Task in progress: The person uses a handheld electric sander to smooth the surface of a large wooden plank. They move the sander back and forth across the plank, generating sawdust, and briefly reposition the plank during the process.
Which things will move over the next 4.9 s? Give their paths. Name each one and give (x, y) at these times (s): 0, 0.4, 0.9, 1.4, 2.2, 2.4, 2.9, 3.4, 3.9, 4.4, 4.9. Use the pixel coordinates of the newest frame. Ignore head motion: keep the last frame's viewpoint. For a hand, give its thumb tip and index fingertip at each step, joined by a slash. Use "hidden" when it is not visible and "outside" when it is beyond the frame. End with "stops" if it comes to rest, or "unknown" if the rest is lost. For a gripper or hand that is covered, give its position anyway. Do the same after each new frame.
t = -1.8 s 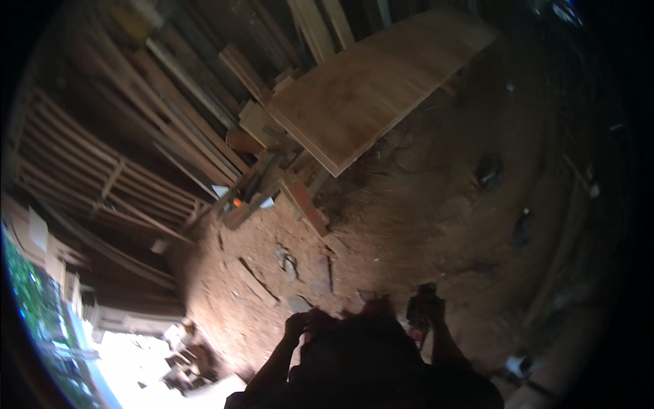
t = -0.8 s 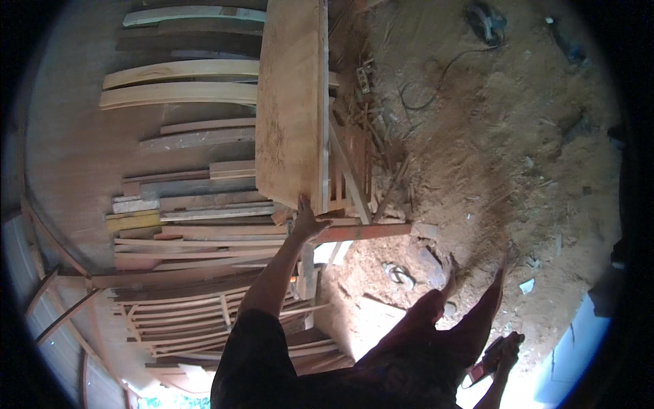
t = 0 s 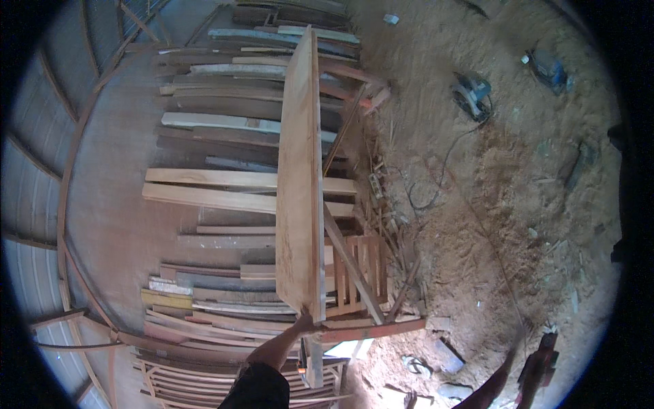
red handheld electric planer: (540, 365) (525, 392) (536, 369) (530, 384) (394, 303) (314, 304) (299, 300) (301, 290) (283, 280) (307, 292) (271, 277)
large wide wooden plank: (300, 174) (302, 172) (301, 171) (305, 174) (293, 215) stops
left hand: (327, 326)/(306, 298) (328, 330)/(307, 301) (328, 330)/(302, 300) (345, 322)/(316, 299) (360, 331)/(338, 317) (402, 369)/(397, 364) (446, 402)/(455, 399) (449, 382)/(457, 376) (442, 376)/(451, 367) (455, 371)/(463, 365) (447, 372)/(454, 365)
right hand: (537, 373)/(531, 370) (542, 370)/(533, 365) (546, 367)/(536, 361) (543, 371)/(538, 369) (385, 290)/(405, 300) (303, 299)/(320, 309) (280, 286)/(296, 292) (271, 276)/(291, 281) (257, 273)/(270, 276) (274, 279)/(292, 288) (249, 272)/(258, 274)

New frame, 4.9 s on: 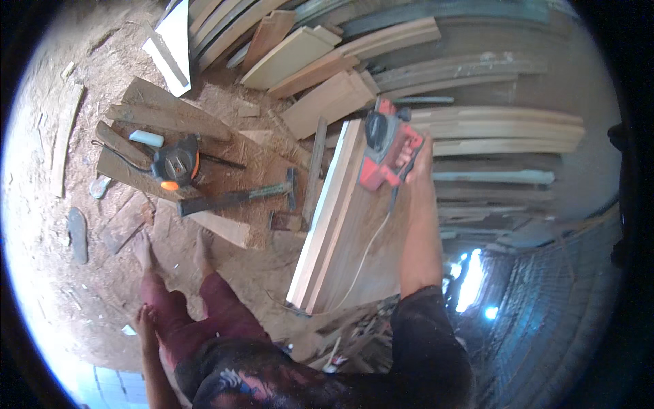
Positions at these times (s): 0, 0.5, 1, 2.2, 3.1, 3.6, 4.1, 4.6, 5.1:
red handheld electric planer: (387, 145) (326, 315) (365, 214) (344, 292) (363, 231) (327, 321) (352, 242) (351, 257) (345, 322)
left hand: (143, 305)/(146, 301) (116, 269)/(117, 265) (138, 312)/(135, 302) (144, 290)/(142, 282) (160, 299)/(161, 292) (122, 305)/(119, 299) (161, 311)/(160, 300) (147, 288)/(143, 276) (287, 276)/(289, 248)
right hand: (430, 130)/(413, 143) (357, 327)/(334, 338) (405, 199)/(376, 195) (369, 296)/(343, 289) (401, 215)/(373, 208) (351, 326)/(330, 314) (389, 230)/(362, 220) (385, 245)/(357, 237) (363, 327)/(350, 316)

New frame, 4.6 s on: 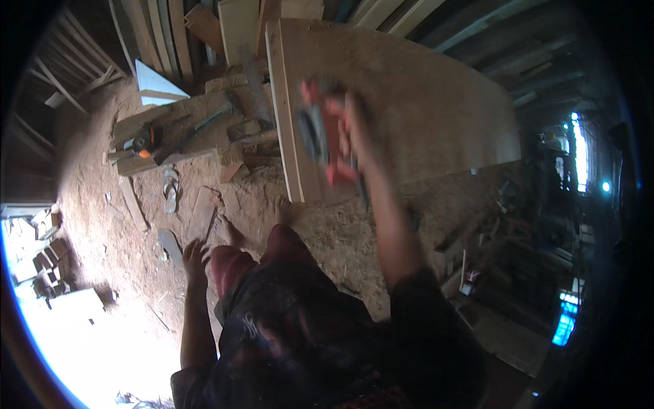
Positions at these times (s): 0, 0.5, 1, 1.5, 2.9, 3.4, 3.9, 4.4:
red handheld electric planer: (327, 131) (361, 209) (358, 89) (369, 146) (403, 174) (389, 74) (418, 188) (404, 90)
left hand: (198, 242)/(198, 238) (290, 181)/(278, 154) (289, 179)/(276, 152) (290, 184)/(276, 160) (316, 148)/(306, 118) stops
right hand: (352, 99)/(329, 110) (383, 210)/(372, 201) (381, 54)/(360, 70) (394, 127)/(368, 136) (427, 173)/(414, 188) (408, 42)/(389, 57) (439, 191)/(427, 201) (425, 59)/(405, 72)

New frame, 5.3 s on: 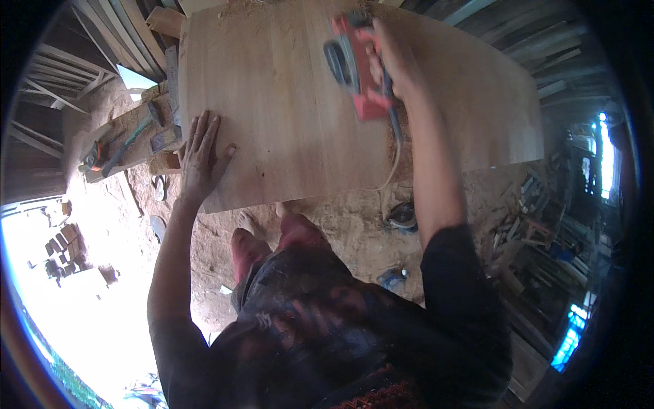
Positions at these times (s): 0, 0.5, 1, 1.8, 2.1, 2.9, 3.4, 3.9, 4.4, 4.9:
red handheld electric planer: (359, 65) (372, 220) (338, 155) (303, 185) (281, 41) (261, 109) (292, 144) (297, 64) (342, 192) (331, 29)
left hand: (230, 151)/(214, 120) (223, 144)/(200, 122) (232, 162)/(209, 140) (238, 164)/(218, 142) (235, 165)/(215, 142) (225, 168)/(214, 144) (223, 168)/(213, 146) (218, 170)/(208, 148) (258, 150)/(242, 119) (277, 142)/(261, 109)
right hand: (380, 23)/(359, 38) (406, 222)/(385, 236) (365, 141)/(347, 154) (332, 187)/(317, 185) outside/(283, 16) (277, 69)/(273, 89) (317, 126)/(302, 135) (317, 20)/(305, 38) (366, 193)/(359, 184) outside/(329, 8)

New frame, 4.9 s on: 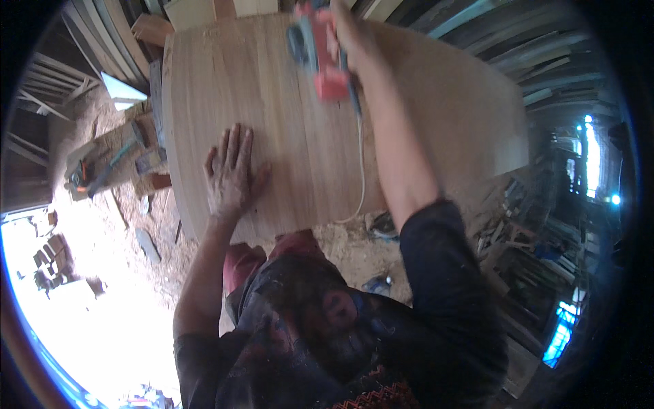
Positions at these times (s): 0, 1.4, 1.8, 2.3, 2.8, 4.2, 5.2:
red handheld electric planer: (320, 49) (386, 223) (371, 70) (404, 220) (376, 58) (341, 214) (329, 185)
left hand: (263, 165)/(247, 131) (258, 162)/(242, 130) (257, 164)/(240, 131) (252, 163)/(237, 132) (258, 164)/(240, 130) (241, 172)/(219, 142) (243, 180)/(222, 148)
right hand: (340, 1)/(318, 25) (405, 229)/(392, 232) (388, 26)/(370, 46) (422, 226)/(412, 231) (392, 19)/(375, 31) (369, 218)/(351, 234) (352, 181)/(342, 199)

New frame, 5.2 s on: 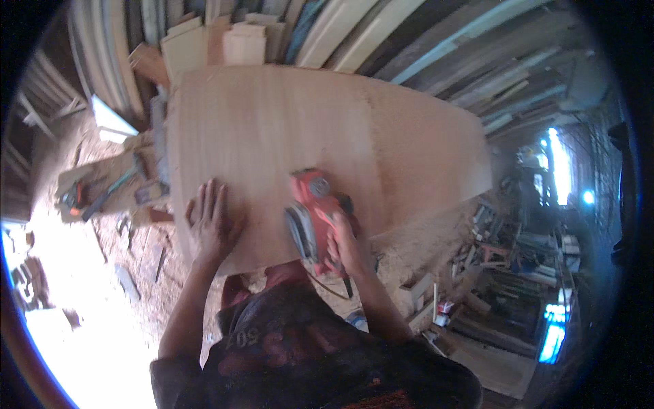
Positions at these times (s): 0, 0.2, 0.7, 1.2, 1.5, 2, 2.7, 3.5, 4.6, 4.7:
red handheld electric planer: (319, 220) (316, 134) (361, 241) (357, 117) (371, 172) (378, 177) (399, 238) (389, 160) (412, 219) (414, 228)
left hand: (239, 218)/(221, 187) (233, 216)/(216, 185) (230, 210)/(212, 184) (289, 186)/(276, 156) (284, 182)/(272, 153) (285, 187)/(272, 159) (282, 179)/(269, 153) (278, 179)/(267, 152) (271, 179)/(263, 152) (270, 181)/(262, 154)
right hand: (339, 215)/(330, 232) (330, 100)/(315, 121) (378, 241)/(368, 243) (371, 83)/(357, 100) (391, 159)/(375, 177) (399, 167)/(379, 176) (414, 239)/(409, 258) (407, 140)/(388, 150) (426, 208)/(414, 219) (429, 226)/(420, 237)

